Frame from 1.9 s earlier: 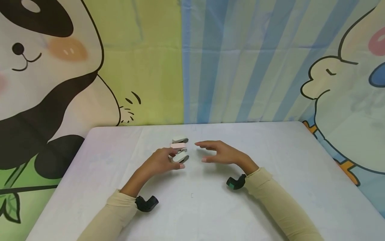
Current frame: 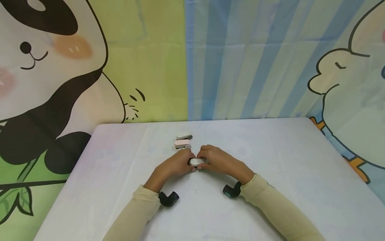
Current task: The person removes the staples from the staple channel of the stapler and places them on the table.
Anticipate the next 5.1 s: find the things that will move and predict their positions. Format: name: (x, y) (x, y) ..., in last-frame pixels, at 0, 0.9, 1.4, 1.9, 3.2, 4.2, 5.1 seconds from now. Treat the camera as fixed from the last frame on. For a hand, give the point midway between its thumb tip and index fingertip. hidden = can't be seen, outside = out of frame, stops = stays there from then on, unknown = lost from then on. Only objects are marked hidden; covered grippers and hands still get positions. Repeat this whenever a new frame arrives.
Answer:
white and gray stapler: (197, 162) (199, 162) (205, 162) (203, 162) (195, 166) (199, 163) (205, 161)
right hand: (196, 165) (200, 160) (211, 161) (208, 156) (194, 166) (201, 162) (214, 143)

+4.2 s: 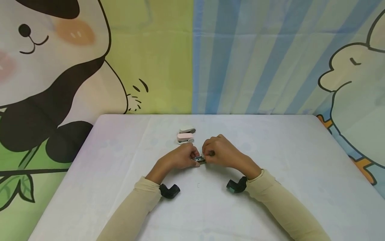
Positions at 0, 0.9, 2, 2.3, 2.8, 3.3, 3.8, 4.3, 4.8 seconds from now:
white and gray stapler: (202, 159) (208, 157) (207, 157) (207, 157) (207, 157) (208, 157) (207, 157) (208, 157) (213, 156)
small strip of staples: hidden (217, 136) (210, 123) stops
right hand: (205, 158) (218, 139) (210, 123) (210, 123) (215, 125) (214, 135) (213, 151) (218, 153) (219, 150)

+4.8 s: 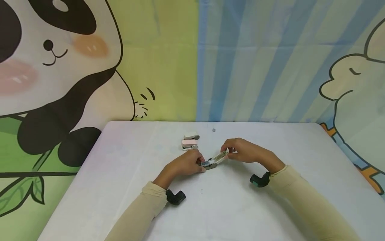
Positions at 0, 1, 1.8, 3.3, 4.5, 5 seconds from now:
white and gray stapler: (215, 161) (243, 135) stops
pink stapler: (189, 144) (189, 144) (189, 144) hidden (187, 149) (195, 167)
left hand: (203, 168) (233, 141) (234, 135) (209, 136) (184, 154) (190, 172)
right hand: (222, 155) (251, 131) (253, 127) (212, 129) (188, 150) (195, 169)

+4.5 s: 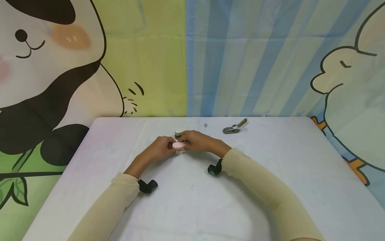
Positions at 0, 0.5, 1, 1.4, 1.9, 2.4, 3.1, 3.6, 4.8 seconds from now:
pink stapler: (178, 146) (186, 164) (191, 169) (190, 170) (190, 169) (195, 167) (198, 167) (191, 170) (190, 171)
left hand: (175, 151) (181, 169) (186, 174) stops
right hand: (179, 147) (186, 166) (190, 174) (191, 173) (191, 171) (196, 166) (199, 159) (189, 169) (189, 171)

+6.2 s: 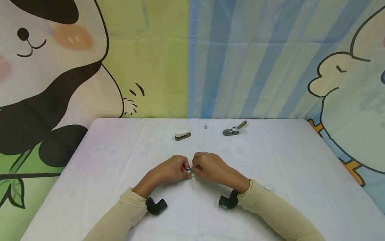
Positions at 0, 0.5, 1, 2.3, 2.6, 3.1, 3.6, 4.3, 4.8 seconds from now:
pink stapler: (191, 171) (191, 171) (198, 170) stops
small strip of staples: hidden hidden (198, 156) (207, 134) stops
right hand: (193, 171) (194, 172) (199, 158) (207, 134) (205, 133) (206, 135) (207, 139) (205, 164) (208, 166)

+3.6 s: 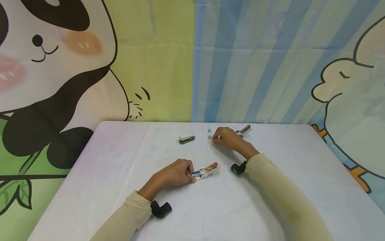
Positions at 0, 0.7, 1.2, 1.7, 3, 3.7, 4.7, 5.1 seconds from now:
pink stapler: (205, 171) (205, 171) (205, 170) (208, 169) (240, 140) stops
left hand: (192, 178) (192, 178) (192, 178) (196, 175) (232, 146) (233, 147) (193, 126) (173, 127)
right hand: (211, 142) (209, 167) (212, 169) (216, 166) (250, 138) (250, 137) (206, 127) (193, 130)

